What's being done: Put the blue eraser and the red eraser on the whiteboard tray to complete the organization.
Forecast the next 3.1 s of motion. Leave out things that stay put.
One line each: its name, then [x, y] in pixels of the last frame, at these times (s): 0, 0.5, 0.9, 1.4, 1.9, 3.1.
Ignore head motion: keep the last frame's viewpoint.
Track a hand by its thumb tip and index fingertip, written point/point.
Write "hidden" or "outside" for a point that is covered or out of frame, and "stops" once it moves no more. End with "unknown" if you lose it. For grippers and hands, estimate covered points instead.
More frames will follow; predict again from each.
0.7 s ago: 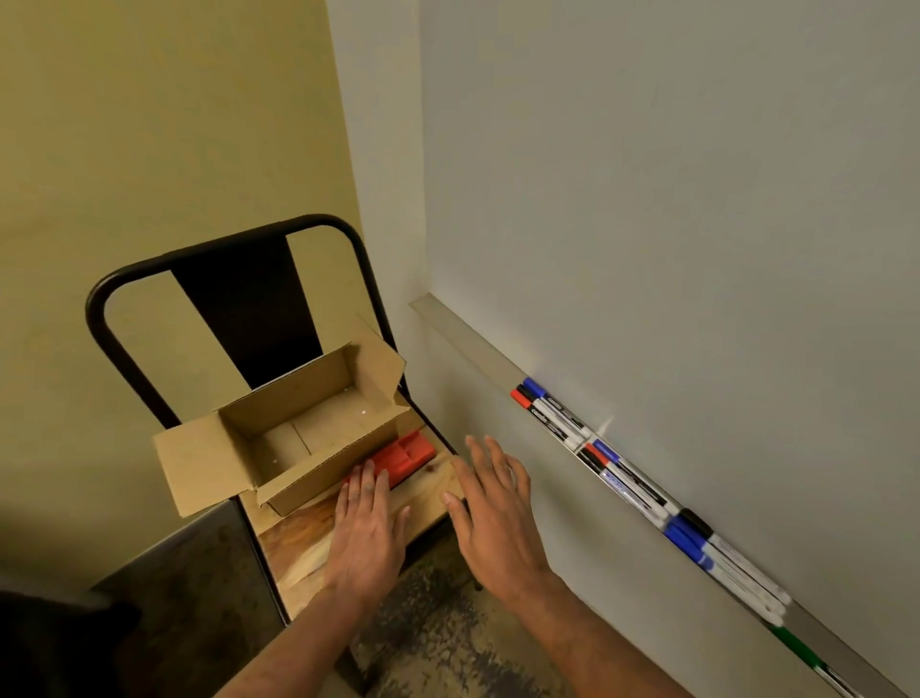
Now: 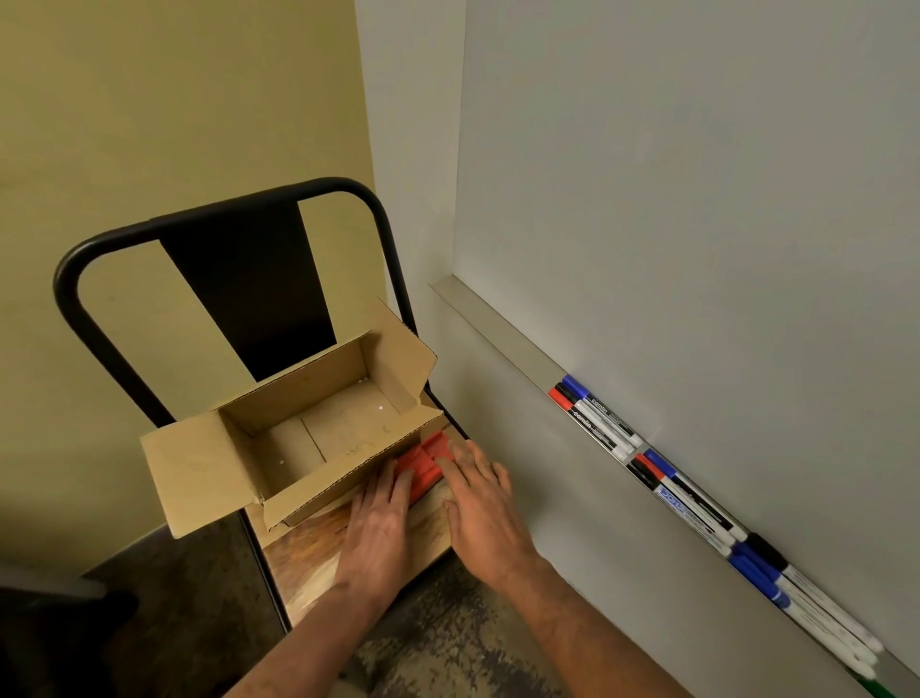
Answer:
red whiteboard eraser: [417, 469] [427, 506] [464, 529] outside outside outside
left hand: [408, 529]/[405, 461] [412, 537]/[416, 479] [446, 551]/[453, 492] outside/[735, 646] outside outside
right hand: [449, 495]/[438, 446] [446, 524]/[432, 465] [479, 547]/[473, 484] outside/[771, 635] outside outside

